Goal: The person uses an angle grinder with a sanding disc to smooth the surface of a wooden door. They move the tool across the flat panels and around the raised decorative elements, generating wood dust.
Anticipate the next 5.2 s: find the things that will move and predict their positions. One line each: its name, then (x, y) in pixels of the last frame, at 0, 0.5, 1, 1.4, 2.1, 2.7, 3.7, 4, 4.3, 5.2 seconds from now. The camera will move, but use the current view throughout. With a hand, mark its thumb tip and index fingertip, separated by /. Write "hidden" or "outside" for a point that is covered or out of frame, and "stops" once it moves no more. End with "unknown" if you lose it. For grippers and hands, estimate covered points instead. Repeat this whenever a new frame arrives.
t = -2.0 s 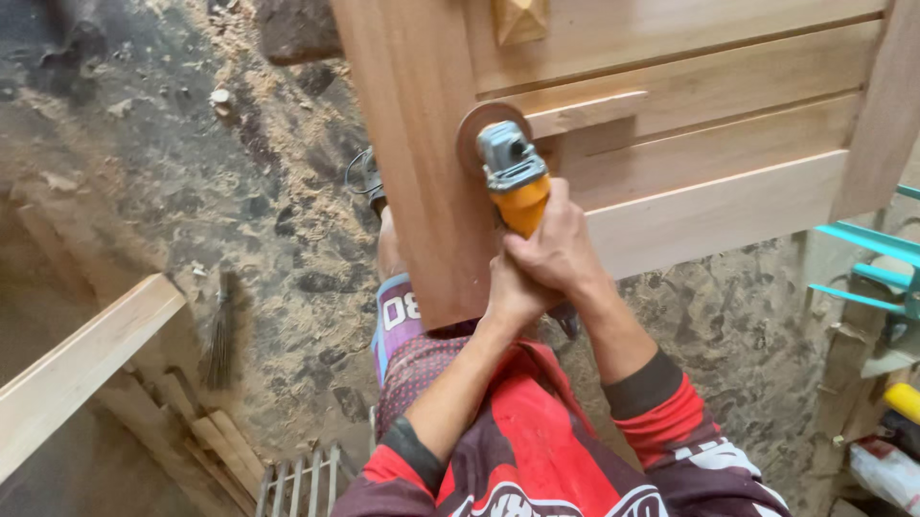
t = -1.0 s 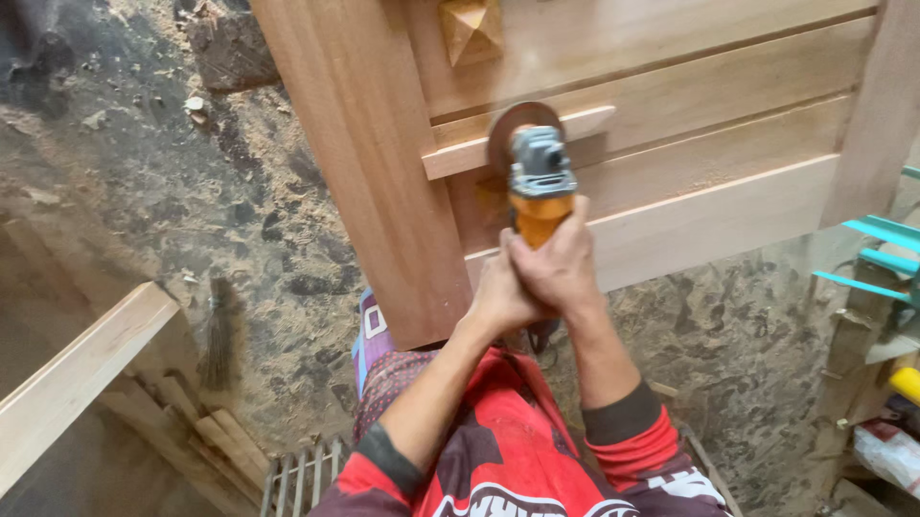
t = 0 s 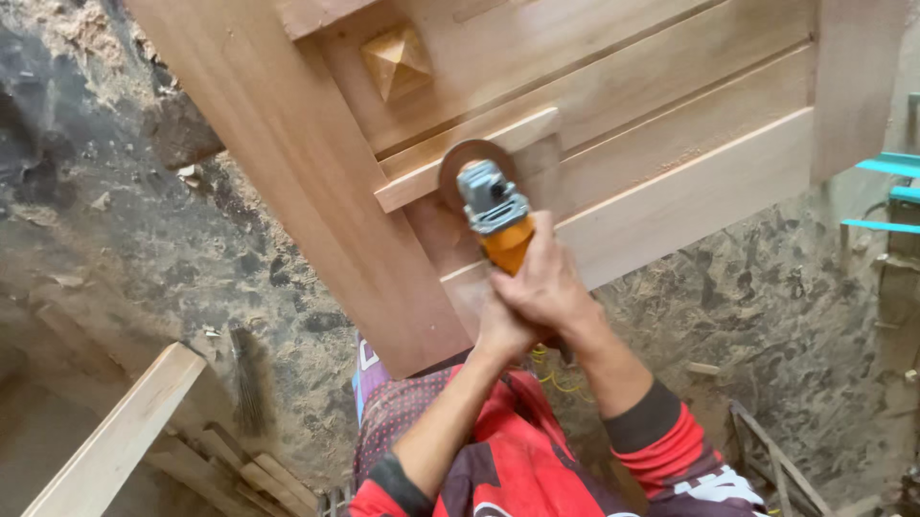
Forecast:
orange angle grinder with sanding disc: (506, 238) (531, 209) (585, 188) (479, 247) (496, 227) (643, 255) (455, 259) (459, 257) (548, 214) (425, 136)
left hand: (563, 305)/(548, 267) (557, 296)/(542, 258) (593, 292)/(576, 250) (538, 308)/(528, 280) (548, 298)/(541, 268) (623, 347)/(596, 255) (494, 337)/(438, 274) (522, 324)/(472, 270) (588, 292)/(531, 229) (478, 229)/(413, 167)
right hand: (495, 267)/(528, 218) (499, 235)/(546, 199) (548, 218)/(602, 184) (476, 280)/(510, 230) (498, 265)/(532, 219) (619, 279)/(624, 246) (429, 260)/(448, 242) (439, 258)/(463, 234) (535, 210)/(546, 196) (396, 134)/(421, 124)

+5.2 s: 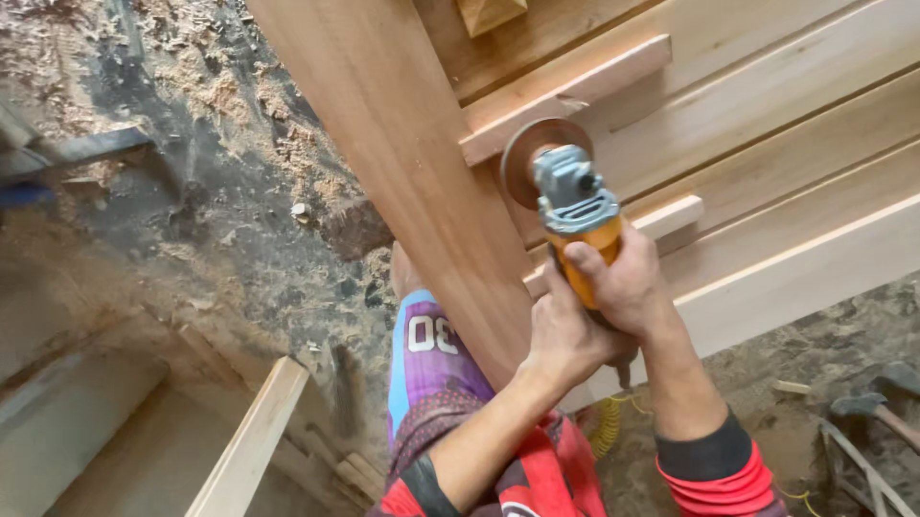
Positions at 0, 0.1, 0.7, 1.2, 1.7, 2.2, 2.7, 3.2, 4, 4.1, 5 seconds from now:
orange angle grinder with sanding disc: (585, 237) (545, 220) (641, 163) (615, 182) (712, 121) (566, 209) (692, 132) (609, 187) (554, 200) (539, 211) (546, 213)
left hand: (638, 325)/(564, 258) (615, 302)/(541, 247) (677, 270)/(608, 198) (690, 264)/(618, 205) (741, 238)/(666, 159) (639, 285)/(590, 226) (710, 252)/(653, 174) (669, 273)/(635, 216) (613, 290)/(561, 234) (600, 294)/(549, 244) (611, 296)/(579, 243)
right hand: (569, 248)/(578, 223) (526, 230)/(544, 204) (619, 165)/(623, 158) (598, 189)/(612, 163) (708, 122)/(691, 122) (554, 215)/(579, 187) (683, 138)/(672, 133) (597, 193)/(624, 166) (533, 204)/(559, 185) (516, 214)/(544, 190) (527, 217)/(567, 194)

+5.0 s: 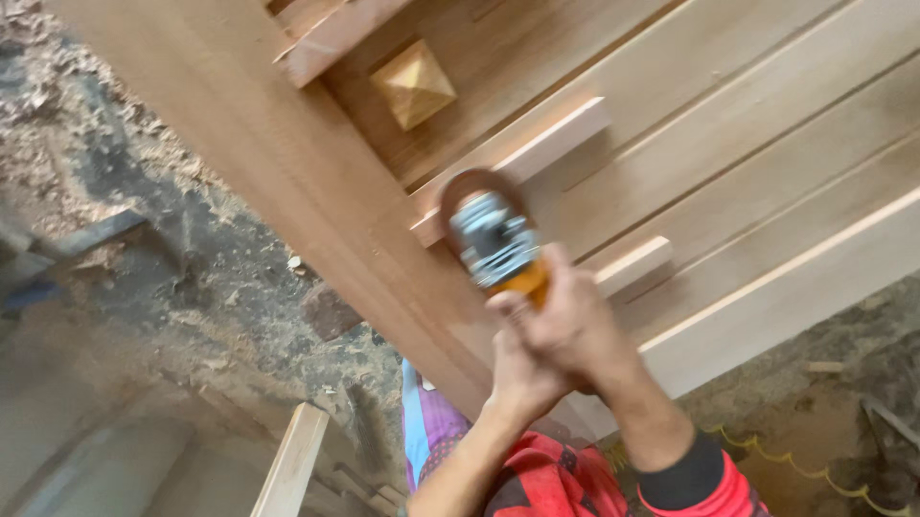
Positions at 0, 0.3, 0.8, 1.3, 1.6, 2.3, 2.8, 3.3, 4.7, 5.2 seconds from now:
orange angle grinder with sanding disc: (515, 280) (559, 252) (756, 270) (623, 445) (618, 456) (558, 465) (547, 505) (616, 475) (510, 240) (395, 166)
left hand: (592, 353)/(554, 301) (638, 337)/(597, 275) (696, 366)/(692, 260) (450, 280)/(467, 220) (383, 331)/(382, 278) (383, 309)/(402, 259) (204, 238)/(201, 237) (364, 328)/(360, 312) (519, 414)/(478, 272) (475, 254)/(463, 224)
right hand: (490, 298)/(532, 261) (540, 275)/(571, 239) (820, 292)/(752, 242) (614, 465)/(615, 412) (583, 469)/(601, 408) (517, 481)/(542, 439) (494, 516)/(530, 472) (567, 482)/(594, 446) (460, 268)/(511, 231) (358, 197)/(399, 140)

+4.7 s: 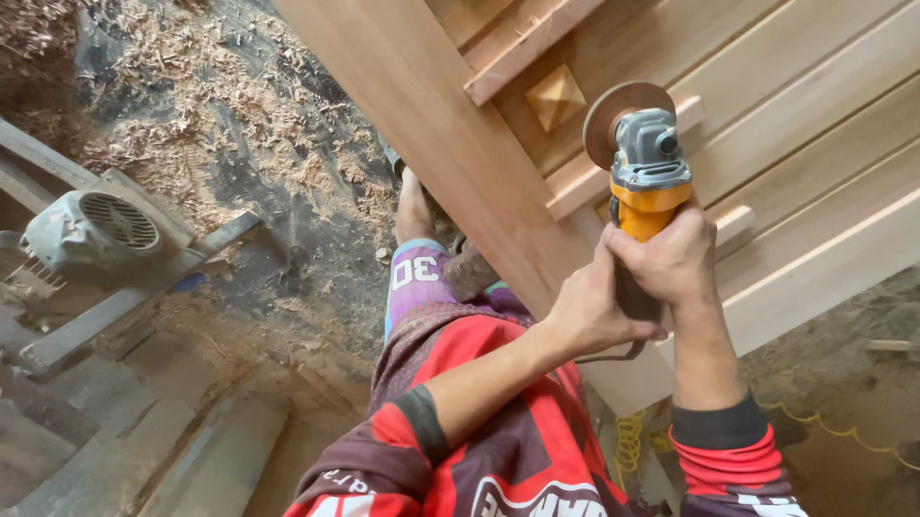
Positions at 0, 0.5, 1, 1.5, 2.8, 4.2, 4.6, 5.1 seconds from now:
orange angle grinder with sanding disc: (648, 203) (545, 153) (575, 144) (623, 106) (592, 124) (530, 145) (517, 161) (718, 45)
left hand: (662, 330)/(616, 230) (610, 218)/(596, 197) (621, 227)/(608, 200) (664, 178)/(630, 147) (662, 185)/(650, 143) (590, 224)/(574, 188) (584, 233)/(577, 201) (705, 172)/(670, 118)
right hand: (610, 225)/(646, 197) (526, 177)/(556, 133) (537, 162)/(573, 113) (582, 129)/(618, 84) (581, 148)/(611, 99) (526, 167)/(564, 130) (518, 190)/(553, 150) (674, 79)/(715, 64)

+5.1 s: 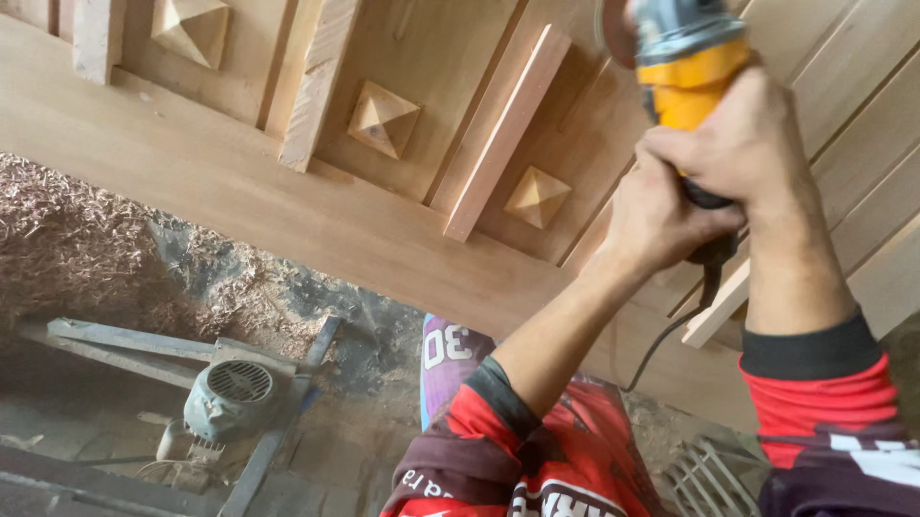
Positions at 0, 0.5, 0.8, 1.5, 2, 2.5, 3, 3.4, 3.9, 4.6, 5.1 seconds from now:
orange angle grinder with sanding disc: (694, 75) (587, 231) (481, 230) (385, 173) (418, 149) (420, 163) (477, 17) (436, 108) (446, 63) (422, 70) (384, 167)
left hand: (738, 214)/(673, 158) (609, 344)/(562, 236) (536, 340)/(502, 256) (487, 238)/(406, 197) (524, 210)/(451, 176) (522, 208)/(478, 168) (563, 144)/(488, 94) (542, 162)/(473, 117) (543, 138)/(478, 93) (513, 153)/(442, 125) (468, 230)/(424, 197)
right hand: (656, 137)/(700, 97) (531, 268)/(548, 237) (424, 267)/(449, 218) (339, 196)/(375, 157) (355, 173)/(392, 124) (378, 182)/(409, 130) (404, 41)/(451, 32) (385, 131)/(437, 89) (380, 77)/(435, 48) (362, 76)/(411, 48) (330, 187)/(383, 139)

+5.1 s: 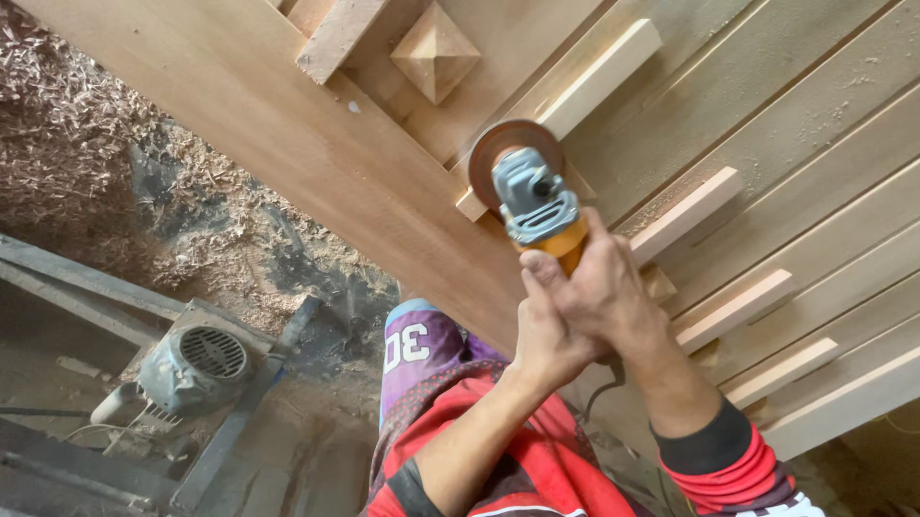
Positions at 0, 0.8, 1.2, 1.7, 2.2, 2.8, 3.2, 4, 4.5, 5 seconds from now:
orange angle grinder with sanding disc: (552, 243) (714, 127) (690, 184) (470, 152) (447, 119) outside (524, 52) (525, 48) (466, 80) outside
left hand: (614, 323)/(563, 271) (746, 258)/(676, 172) (705, 319)/(635, 207) (534, 275)/(458, 183) (550, 214)/(480, 173) (610, 143)/(534, 76) (614, 173)/(539, 97) (605, 167)/(532, 103) (568, 180)/(518, 105) (607, 135)/(554, 60)
right hand: (522, 259)/(561, 219) (705, 129)/(697, 137) (694, 190)/(666, 167) (422, 161)/(462, 136) (372, 114)/(430, 81) outside (461, 45)/(516, 21) (466, 29)/(526, 6) (420, 85)/(491, 64) outside

